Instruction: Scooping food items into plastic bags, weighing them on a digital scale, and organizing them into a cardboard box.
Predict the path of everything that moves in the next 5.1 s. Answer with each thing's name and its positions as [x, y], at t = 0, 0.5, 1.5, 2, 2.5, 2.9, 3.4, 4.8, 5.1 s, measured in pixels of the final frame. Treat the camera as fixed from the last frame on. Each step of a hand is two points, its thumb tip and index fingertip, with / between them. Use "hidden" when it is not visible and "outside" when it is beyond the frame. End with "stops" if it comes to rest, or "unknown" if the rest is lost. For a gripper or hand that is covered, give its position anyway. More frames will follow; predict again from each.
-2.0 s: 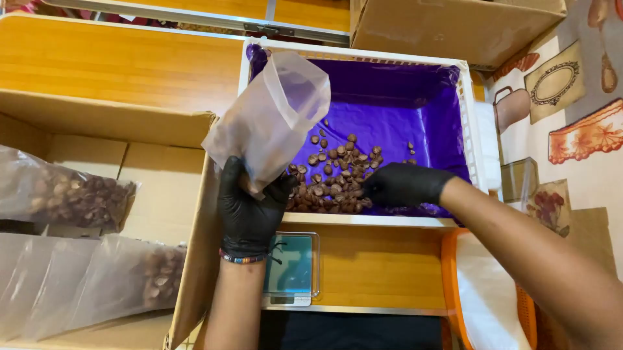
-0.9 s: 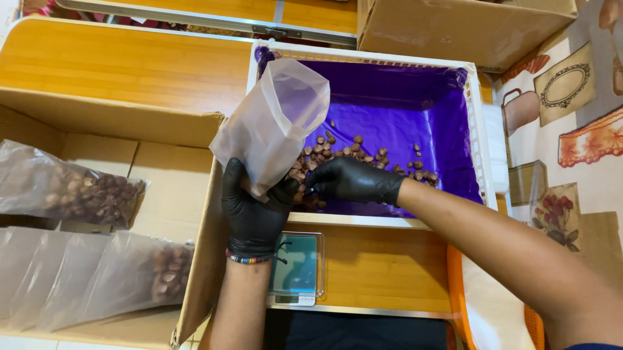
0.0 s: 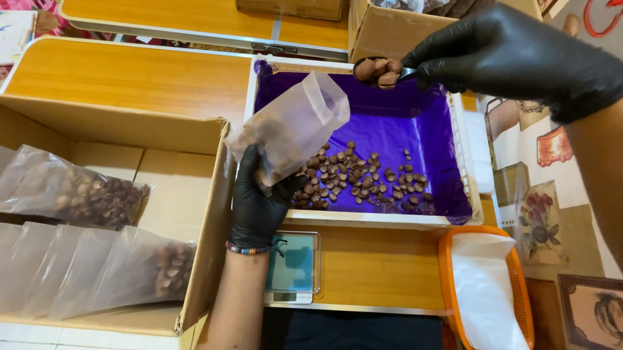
translucent plastic bag of brown pieces: [287, 129] [297, 131] [264, 138] [276, 144] [276, 139] [296, 134] [309, 139] [279, 132] [273, 134]
small black spoon: [387, 73] hidden hidden hidden hidden [375, 132] [386, 112] hidden hidden
left hand: [256, 152]/[259, 135] [256, 145]/[276, 128] [212, 158]/[246, 142] [218, 151]/[249, 134] [226, 152]/[252, 135] [253, 136]/[265, 133] [302, 187]/[277, 142] [224, 143]/[251, 129] [222, 154]/[251, 133]
right hand: [418, 73]/[405, 71] [358, 78]/[335, 81] [325, 156]/[315, 147] [305, 192]/[289, 182] [320, 174]/[305, 167] [400, 134]/[378, 122] [403, 109]/[379, 103] [324, 201]/[324, 202] [296, 198]/[295, 197]

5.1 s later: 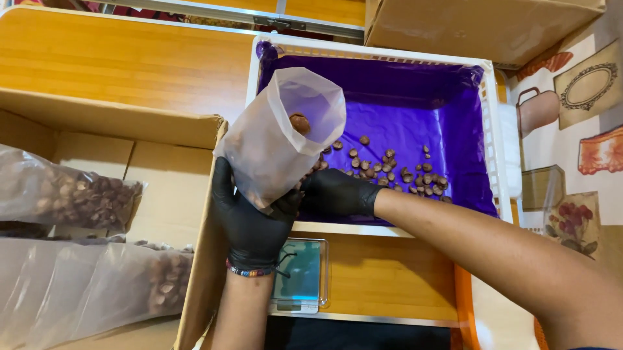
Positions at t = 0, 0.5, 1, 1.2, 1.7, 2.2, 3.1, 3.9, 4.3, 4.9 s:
translucent plastic bag of brown pieces: [279, 138] [280, 135] [300, 132] [312, 134] [317, 136] [280, 122] [282, 144] stops
small black spoon: hidden hidden [387, 150] [428, 112] [424, 84] [418, 42] hidden hidden hidden hidden
left hand: [220, 162]/[254, 136] [221, 163]/[251, 134] [250, 150]/[265, 143] [314, 196]/[266, 150] [271, 156]/[293, 141] [239, 160]/[264, 134] [216, 155]/[249, 131] [220, 160]/[250, 138] stops
right hand: [304, 203]/[302, 201] [316, 195]/[309, 185] [400, 158]/[385, 150] [454, 127]/[431, 116] [381, 95]/[378, 86] [471, 49]/[447, 35] [333, 200]/[326, 194] [357, 164]/[344, 160] [336, 167]/[330, 156] [313, 184]/[309, 181]

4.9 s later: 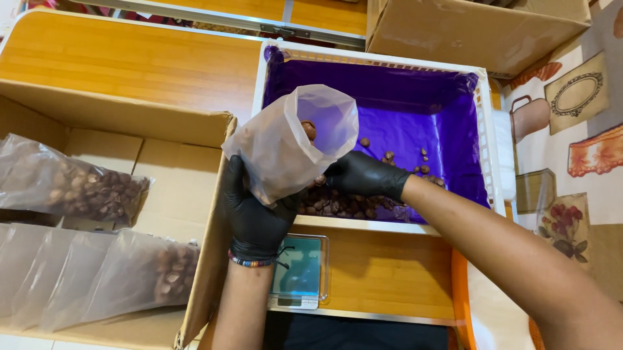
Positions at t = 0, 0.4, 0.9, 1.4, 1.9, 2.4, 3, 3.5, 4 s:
translucent plastic bag of brown pieces: [291, 142] [301, 137] [341, 128] [341, 131] [315, 120] [247, 135] [255, 143] [270, 138] [311, 133]
small black spoon: hidden [375, 141] [430, 92] [390, 86] [409, 83] [324, 116] [320, 141] [317, 167] [436, 87]
left hand: [229, 152]/[256, 135] [250, 149]/[267, 138] [297, 152]/[300, 131] [286, 155]/[327, 136] [272, 147]/[292, 132] [208, 168]/[236, 148] [213, 172]/[241, 154] [224, 162]/[249, 147] [271, 156]/[284, 135]
right hand: [316, 182]/[313, 179] [384, 147]/[366, 138] [441, 94]/[440, 106] [422, 72]/[418, 67] [439, 93]/[428, 77] [336, 121]/[334, 117] [309, 171]/[301, 166] [331, 171]/[317, 164] [468, 94]/[452, 75]

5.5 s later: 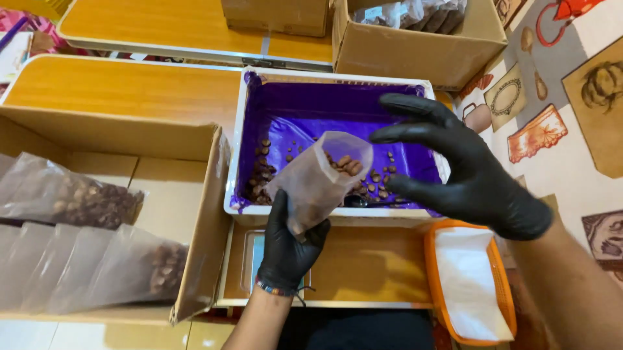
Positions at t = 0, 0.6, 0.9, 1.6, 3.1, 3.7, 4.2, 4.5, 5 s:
translucent plastic bag of brown pieces: [319, 181] [367, 231] [383, 265] [361, 262] [280, 271] [279, 272] [272, 295] [315, 311] [370, 312]
left hand: [284, 193]/[307, 183] [334, 243]/[347, 225] [334, 258]/[360, 246] [322, 257]/[345, 239] [256, 315]/[260, 317] [254, 318]/[251, 299] [257, 325]/[252, 307] [289, 343]/[285, 330] [287, 325]/[280, 298]
right hand: [386, 184]/[377, 137] [432, 237]/[411, 171] [410, 228]/[396, 215] [407, 299]/[400, 279] [315, 251]/[304, 243] [320, 254]/[308, 245] [309, 279]/[283, 268] [364, 284]/[336, 271] [422, 300]/[398, 285]

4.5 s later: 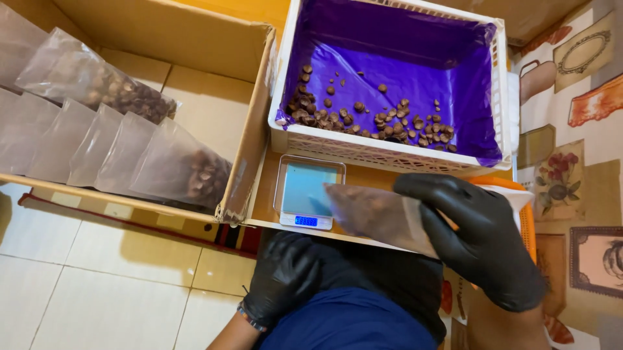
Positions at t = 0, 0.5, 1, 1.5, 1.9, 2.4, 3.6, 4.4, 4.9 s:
translucent plastic bag of brown pieces: [380, 218] [425, 234] [420, 230] [409, 215] [370, 202] [371, 203] [327, 188] stops
left hand: [318, 263]/[315, 251] [312, 251]/[310, 223] [308, 252]/[304, 226] [292, 246]/[287, 222] [290, 245]/[286, 222] [291, 245]/[286, 221] [292, 236]/[277, 209] stops
right hand: [429, 203]/[401, 186] [478, 231]/[452, 215] [468, 229]/[446, 217] [466, 213]/[437, 199] [418, 199]/[397, 186] [418, 199]/[398, 186] [370, 180]/[361, 171] [401, 196]/[404, 174] [402, 208]/[400, 191]

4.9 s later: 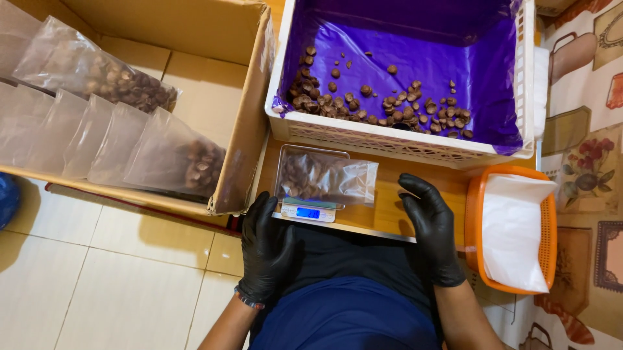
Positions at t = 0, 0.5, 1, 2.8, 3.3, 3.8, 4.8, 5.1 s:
translucent plastic bag of brown pieces: [327, 179] [327, 179] [334, 174] hidden hidden [299, 194] [361, 92] [378, 85]
small black spoon: [402, 126] [402, 126] [402, 126] [385, 84] hidden hidden outside hidden
right hand: [405, 200]/[405, 181] [368, 216]/[373, 196] [377, 196]/[377, 194] [402, 88]/[398, 80] [343, 115]/[345, 116] [326, 102]/[316, 99] outside outside

